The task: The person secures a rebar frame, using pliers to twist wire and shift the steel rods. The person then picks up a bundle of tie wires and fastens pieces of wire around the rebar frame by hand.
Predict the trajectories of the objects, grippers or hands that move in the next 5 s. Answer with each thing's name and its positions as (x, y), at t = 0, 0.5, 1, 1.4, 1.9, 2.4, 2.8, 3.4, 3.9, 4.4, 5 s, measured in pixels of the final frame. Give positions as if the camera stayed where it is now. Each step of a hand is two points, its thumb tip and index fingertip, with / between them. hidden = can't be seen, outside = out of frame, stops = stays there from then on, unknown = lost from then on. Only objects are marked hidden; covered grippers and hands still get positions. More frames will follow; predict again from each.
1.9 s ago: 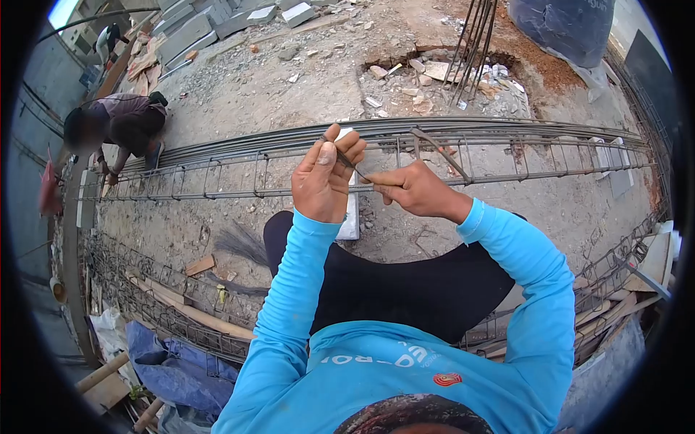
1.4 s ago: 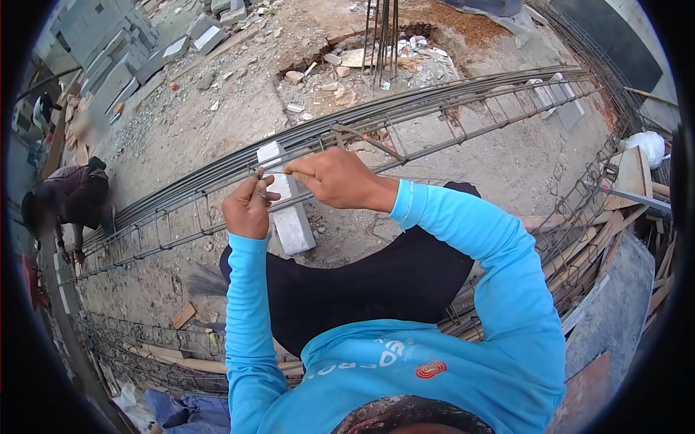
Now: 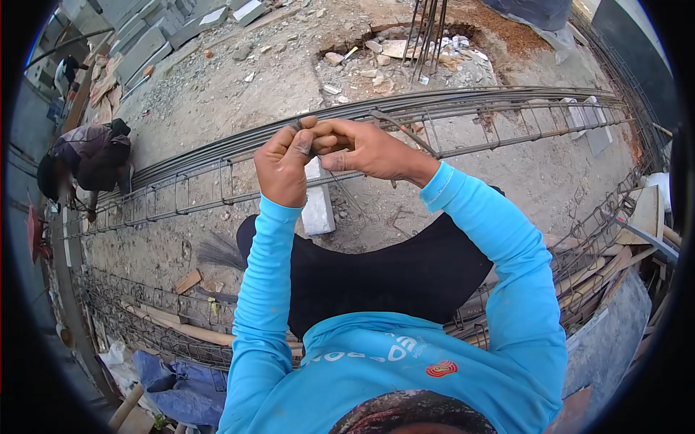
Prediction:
looped bundle of tie wire: (308, 139) (340, 112) (339, 149) (325, 150) (328, 153) (353, 159) (346, 157) (303, 136) (318, 137) (306, 166) (309, 172)
left hand: (305, 130)/(316, 122) (324, 124)/(312, 108) (327, 134)/(333, 128) (310, 133)/(322, 130) (308, 131)/(320, 125) (330, 162)/(329, 163) (341, 156)/(338, 168) (252, 106)/(261, 99) (257, 125)/(266, 116) (263, 125)/(274, 126) (264, 138)/(277, 138)
right hand: (323, 163)/(310, 134) (331, 130)/(326, 122) (330, 164)/(329, 166) (326, 163)/(321, 167) (335, 144)/(328, 162) (374, 136)/(362, 137) (338, 128)/(336, 111) (337, 159)/(332, 155) (354, 150)/(347, 151) (340, 179)/(335, 180) (339, 184)/(332, 184)

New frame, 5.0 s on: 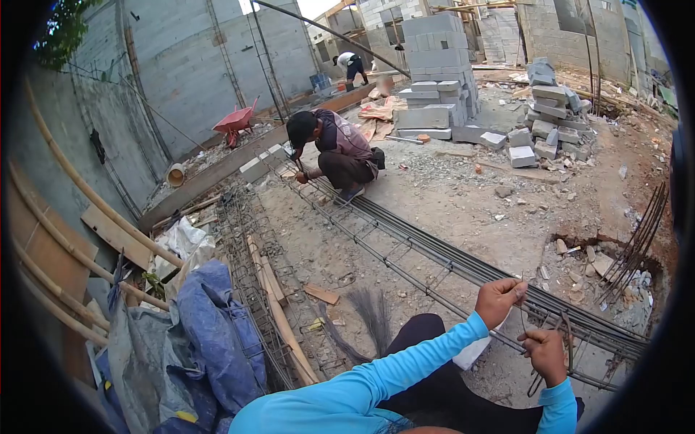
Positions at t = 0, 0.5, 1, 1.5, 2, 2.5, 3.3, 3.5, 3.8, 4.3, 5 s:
looped bundle of tie wire: (523, 322) (520, 325) (514, 323) (517, 318) (507, 307) (482, 316) (530, 302) (550, 294) (557, 304) (610, 273) (613, 298)
long rebar frame with stirrups: (510, 325) (510, 325) (510, 325) (510, 325) (510, 325) (500, 303) (531, 297) (548, 297) (539, 322) (551, 317) (571, 322)
left hand: (523, 285)/(526, 290) (524, 285)/(525, 292) (518, 281)/(519, 283) (511, 276)/(513, 282) (491, 268)/(489, 276) (457, 290)/(457, 296) (512, 282)/(513, 287) (526, 279)/(531, 288) (531, 328)/(525, 328) (529, 325)/(524, 327) (528, 322)/(525, 324)
right hand: (528, 342)/(524, 339) (518, 353)/(518, 350) (516, 348)/(512, 345) (515, 352)/(512, 348) (524, 332)/(514, 327) (489, 323)/(489, 322) (545, 305)/(543, 298) (564, 302)/(561, 297) (587, 288)/(587, 283) (622, 264)/(622, 268) (629, 286)/(628, 285)

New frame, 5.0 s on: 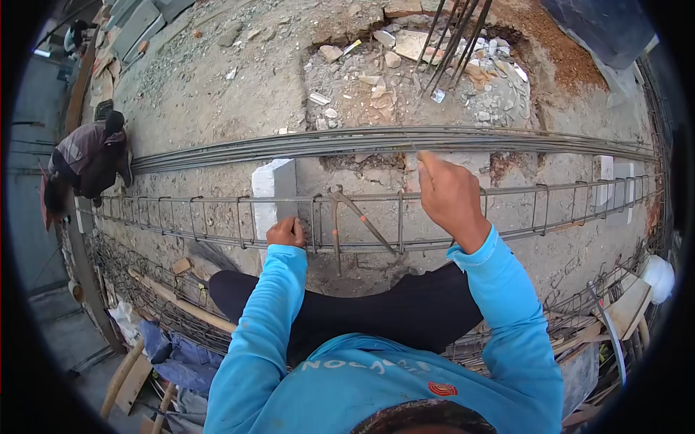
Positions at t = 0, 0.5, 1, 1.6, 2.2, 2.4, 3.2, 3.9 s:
looped bundle of tie wire: (413, 155) (415, 165) (466, 279) (429, 297) (404, 319) (410, 305) (406, 215) (429, 220)
left hand: (296, 221)/(295, 225) (298, 223)/(296, 226) (330, 194)/(324, 186) (387, 204)/(378, 195) (379, 193)/(373, 189) (384, 190)/(374, 186) (395, 188)/(392, 175) (395, 193)/(398, 188)
right hand: (423, 167)/(425, 159) (431, 169)/(436, 171) (464, 196)/(464, 198) (424, 236)/(423, 231) (393, 266)/(389, 263) (401, 249)/(400, 246) (403, 235)/(405, 237) (411, 168)/(413, 170)

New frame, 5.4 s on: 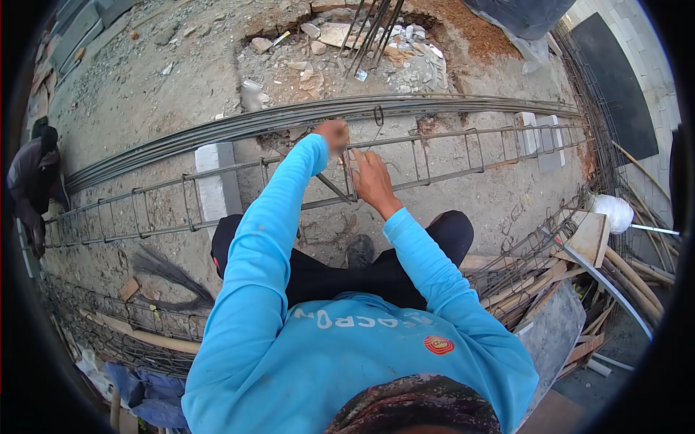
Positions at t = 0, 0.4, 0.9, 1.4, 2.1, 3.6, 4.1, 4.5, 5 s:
long steel pliers: (324, 182) (324, 182) (324, 182) (324, 182) (324, 182) (313, 227) (339, 194) (388, 175) (438, 224)
looped bundle of tie wire: (371, 128) (393, 159) (347, 150) (342, 128) (343, 129) hidden (377, 109) stops
left hand: (340, 143)/(341, 140) (341, 144)/(340, 139) (342, 143)/(340, 140) (341, 140)/(343, 126) (347, 136)/(332, 120) (304, 170)/(301, 169) (306, 110)/(287, 134) (313, 102)/(319, 115) (380, 163)/(372, 175)
right hand: (354, 169)/(353, 160) (354, 171)/(356, 168) (351, 165)/(349, 158) (354, 127)/(353, 127) (358, 130)/(358, 129) (385, 145)/(381, 137) (368, 182)/(362, 172) (358, 180)/(340, 146) (373, 148)/(361, 131)

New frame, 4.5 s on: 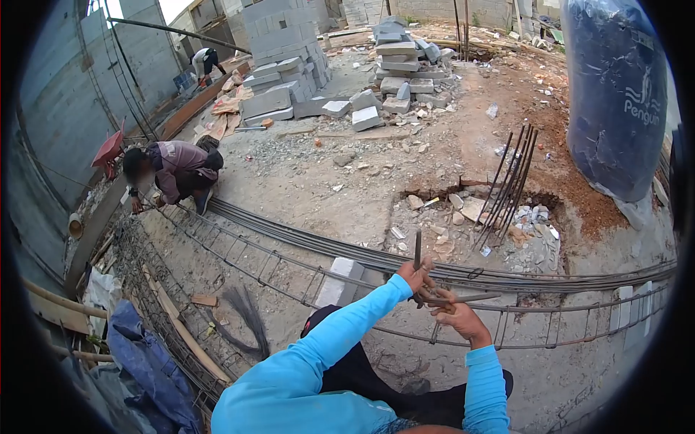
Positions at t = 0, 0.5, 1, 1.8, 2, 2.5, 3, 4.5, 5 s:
long steel pliers: (432, 284) (447, 314) (465, 301) (462, 261) (462, 264) (464, 252) (472, 259) (450, 278) (477, 250)
looped bundle of tie wire: (472, 275) (472, 275) (472, 275) (460, 268) (461, 270) hidden hidden hidden hidden
left hand: (429, 257)/(432, 268) (458, 311)/(451, 322) (466, 306)/(455, 293) (451, 274)/(455, 273) (452, 275)/(457, 271) (478, 268)/(468, 273) (480, 277)/(469, 275) (450, 287)/(445, 292) (481, 271)/(474, 275)
right hand: (437, 316)/(438, 294) (453, 296)/(453, 285) (501, 276)/(488, 272) (486, 248)/(483, 242) (483, 244)/(476, 247) (470, 234)/(470, 237) (479, 238)/(480, 240) (444, 276)/(442, 282) (482, 234)/(493, 242)

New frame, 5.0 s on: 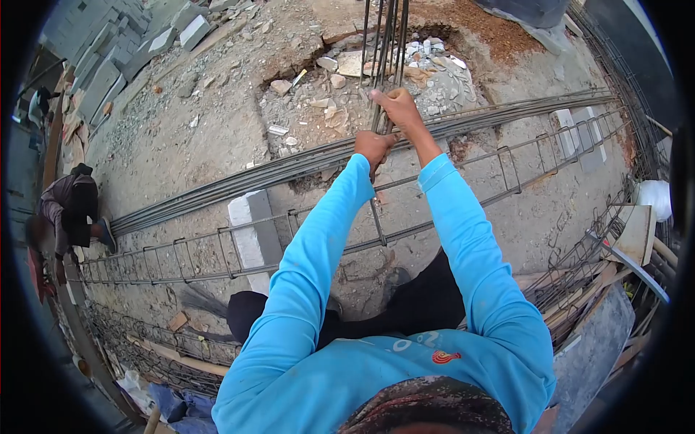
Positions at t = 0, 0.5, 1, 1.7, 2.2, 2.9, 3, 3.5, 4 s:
long steel pliers: (379, 123) (398, 153) (396, 192) (395, 195) (380, 145) (382, 143) (384, 144) (391, 140) (396, 138)
left hand: (395, 138)/(389, 146) (413, 169)/(411, 145) (414, 186)/(407, 177) (412, 184)/(406, 178) (405, 147)/(392, 147) (407, 138)/(398, 141) (407, 144)/(397, 141) (402, 132)/(393, 137) (413, 149)/(402, 135)
right hand: (377, 95)/(394, 98) (413, 115)/(405, 110) (412, 172)/(406, 164) (408, 179)/(402, 171) (371, 95)/(364, 85) (375, 89)/(376, 91) (376, 90)/(368, 85) (387, 87)/(390, 92) (397, 91)/(396, 89)

